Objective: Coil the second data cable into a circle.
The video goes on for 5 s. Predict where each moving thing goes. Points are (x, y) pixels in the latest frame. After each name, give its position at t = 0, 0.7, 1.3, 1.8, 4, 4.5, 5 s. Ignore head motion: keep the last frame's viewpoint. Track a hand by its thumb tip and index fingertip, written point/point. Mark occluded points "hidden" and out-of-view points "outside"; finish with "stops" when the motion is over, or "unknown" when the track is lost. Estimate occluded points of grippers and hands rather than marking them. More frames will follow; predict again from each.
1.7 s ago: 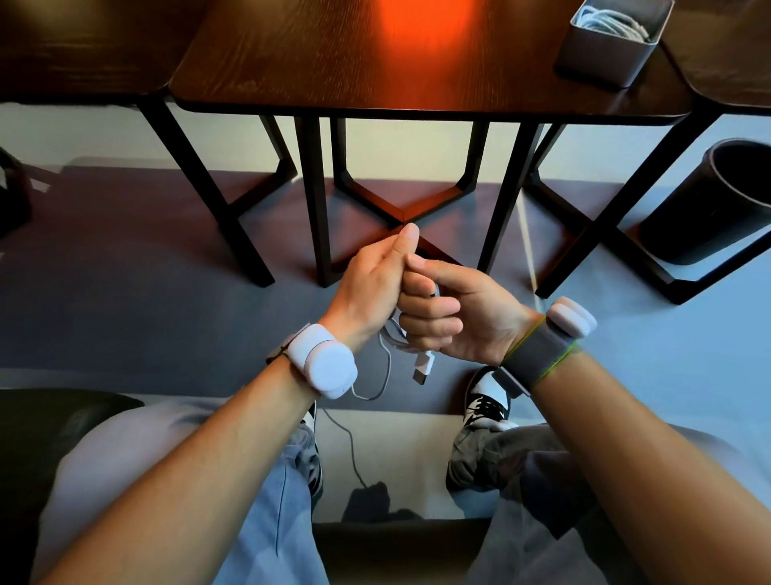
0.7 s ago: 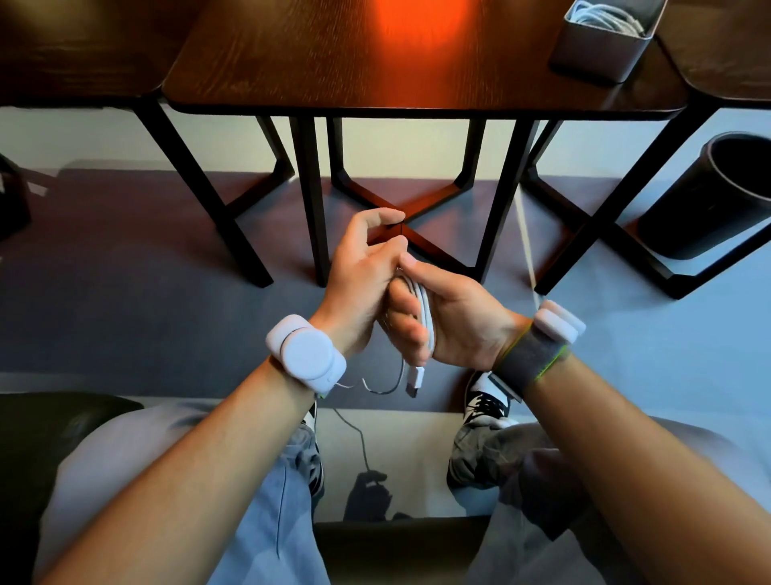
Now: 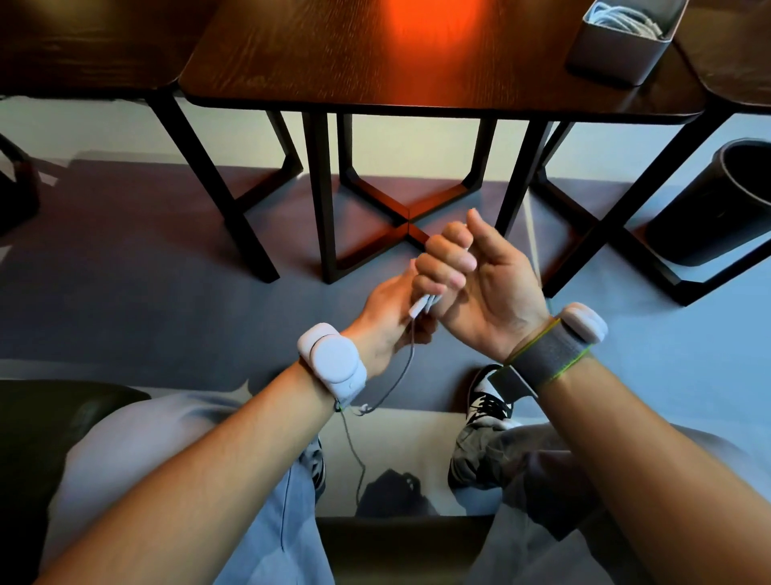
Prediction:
white USB data cable: (428, 302) (470, 250) (427, 267) (409, 284) (421, 277) (434, 323) (451, 274)
left hand: (420, 270)/(435, 291) (436, 304)/(420, 327) (412, 226)/(413, 259) (362, 222)/(387, 247) (436, 298)/(442, 259) unknown
right hand: (460, 217)/(464, 249) (422, 253)/(427, 295) (422, 238)/(451, 293) (418, 233)/(443, 284) (445, 221)/(461, 269) (408, 268)/(392, 306) (467, 217)/(444, 213)

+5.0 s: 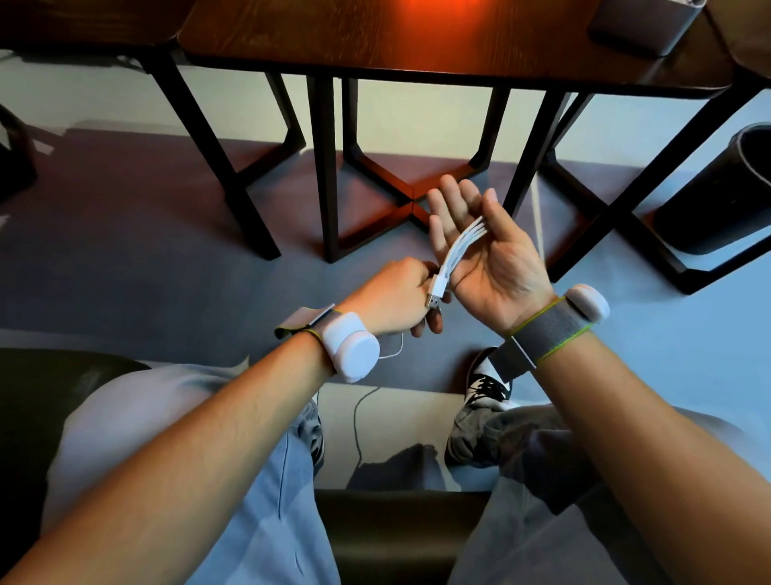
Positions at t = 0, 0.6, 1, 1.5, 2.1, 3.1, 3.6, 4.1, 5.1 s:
white USB data cable: (459, 251) (482, 232) (447, 273) (453, 275) (415, 274) (418, 291) (420, 284) (424, 301) (429, 280)
left hand: (429, 289)/(444, 301) (453, 296)/(419, 328) (404, 231)/(399, 238) (435, 237)/(452, 234) (400, 249)/(416, 238) (397, 273)/(396, 272) (394, 266)/(401, 266) (390, 272)/(430, 275) (440, 261)/(456, 267)
right hand: (478, 191)/(454, 186) (435, 220)/(414, 241) (418, 236)/(421, 286) (423, 227)/(436, 283) (412, 247)/(415, 250) (440, 282)/(416, 267) (445, 275)/(418, 269) (403, 251)/(407, 296) (428, 221)/(438, 269)

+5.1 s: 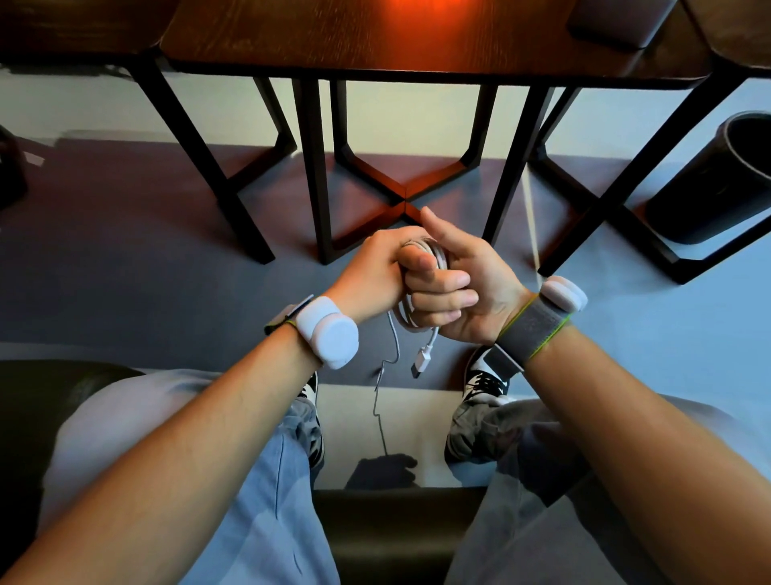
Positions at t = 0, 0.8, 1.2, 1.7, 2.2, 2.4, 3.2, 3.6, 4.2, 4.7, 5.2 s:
white USB data cable: (417, 277) (443, 246) (456, 227) (456, 238) (431, 258) (420, 252) (422, 283) (429, 296) (431, 280) (422, 300) (441, 266)
left hand: (427, 258)/(443, 264) (432, 248)/(494, 296) (417, 259)/(475, 310) (430, 294)/(457, 302) (392, 229)/(391, 220) (402, 275)/(430, 211) (392, 261)/(405, 269) (401, 260)/(411, 255) (411, 258)/(412, 277) (424, 263)/(431, 289) (437, 259)/(437, 273)
right hand: (413, 219)/(423, 266) (479, 177)/(485, 207) (488, 173)/(451, 162) (402, 248)/(389, 223) (404, 228)/(408, 284) (414, 233)/(437, 262) (402, 227)/(408, 266) (402, 236)/(402, 282) (401, 233)/(409, 283) (385, 261)/(393, 299) (438, 204)/(424, 217)

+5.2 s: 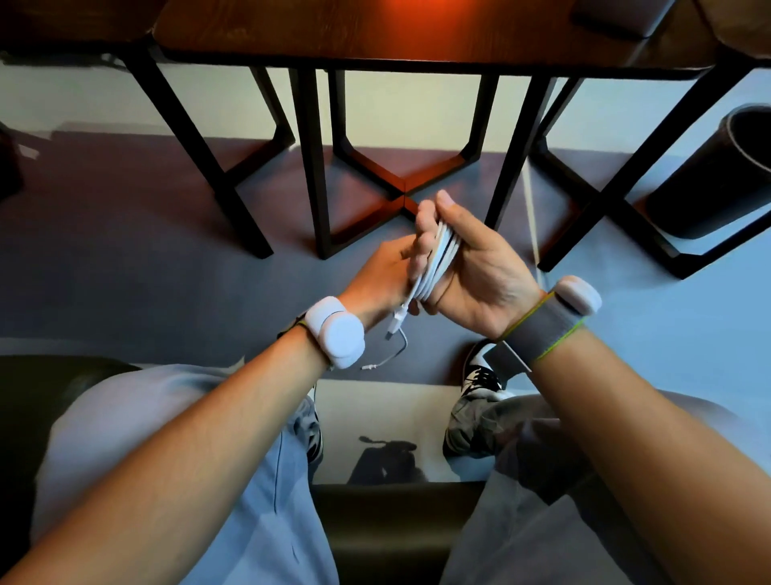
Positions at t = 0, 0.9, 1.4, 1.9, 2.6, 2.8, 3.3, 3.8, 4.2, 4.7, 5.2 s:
white USB data cable: (437, 261) (475, 219) (426, 267) (414, 279) (430, 263) (424, 261) (437, 263) (423, 275) (432, 268) (438, 242) (438, 242)
left hand: (434, 254)/(433, 268) (446, 285)/(423, 316) (425, 241)/(399, 239) (402, 270)/(445, 240) (442, 239)/(442, 198) (432, 221)/(427, 208) (407, 224)/(417, 238) (422, 264)/(413, 229) (414, 240)/(396, 248) (392, 223)/(405, 222) (421, 225)/(428, 211)
right hand: (434, 198)/(420, 211) (431, 206)/(413, 224) (403, 212)/(405, 287) (406, 227)/(440, 269) (442, 185)/(427, 233) (429, 183)/(448, 235) (430, 193)/(446, 236) (415, 202)/(423, 244) (427, 213)/(441, 234) (445, 184)/(462, 207) (441, 186)/(440, 204)

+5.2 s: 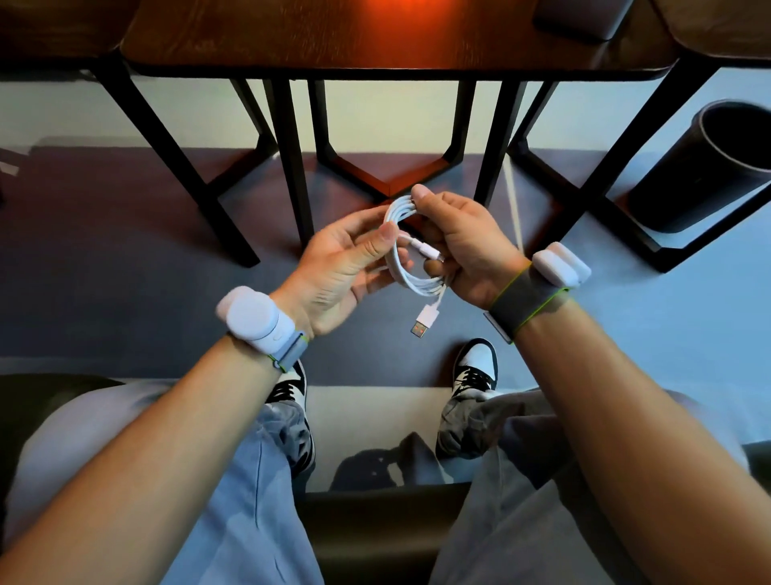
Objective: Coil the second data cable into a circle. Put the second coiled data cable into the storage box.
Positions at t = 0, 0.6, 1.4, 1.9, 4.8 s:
white USB data cable: (414, 246) (397, 269) (435, 234) (598, 72) hidden
gray metal storage box: (581, 18) (581, 18) (581, 18) (581, 18) outside
left hand: (395, 230)/(403, 216) (387, 263)/(380, 252) (381, 186)/(415, 210) (517, 31)/(544, 38) outside
right hand: (415, 190)/(416, 208) (403, 217)/(415, 238) (448, 182)/(447, 193) (592, 41)/(565, 31) outside

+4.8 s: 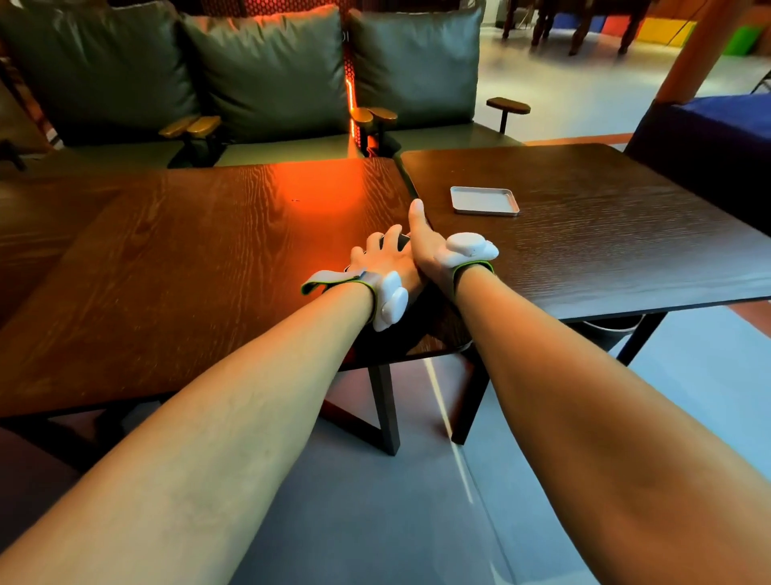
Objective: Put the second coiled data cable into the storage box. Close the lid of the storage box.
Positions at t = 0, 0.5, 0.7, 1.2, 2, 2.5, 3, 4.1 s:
white USB data cable: hidden (426, 233) (423, 226) (381, 277) (188, 358) (121, 379) (121, 379) hidden
gray metal storage box: (405, 248) (418, 228) (414, 221) (379, 275) (191, 371) (120, 395) (120, 395) (191, 380)
tin lid with red label: (484, 200) (484, 200) (481, 200) (420, 247) (255, 287) (92, 203) (167, 288) (215, 331)
left hand: (428, 272)/(414, 233) (424, 242)/(421, 217) (426, 235)/(418, 211) (396, 286)/(390, 260) (234, 367)/(232, 278) (112, 280)/(9, 152) (157, 350)/(125, 280) (197, 394)/(180, 338)
right hand: (411, 215)/(414, 232) (445, 241)/(439, 204) (444, 235)/(441, 191) (404, 247)/(415, 250) (266, 325)/(278, 282) (142, 226)/(102, 236) (173, 295)/(206, 292) (228, 328)/(250, 323)

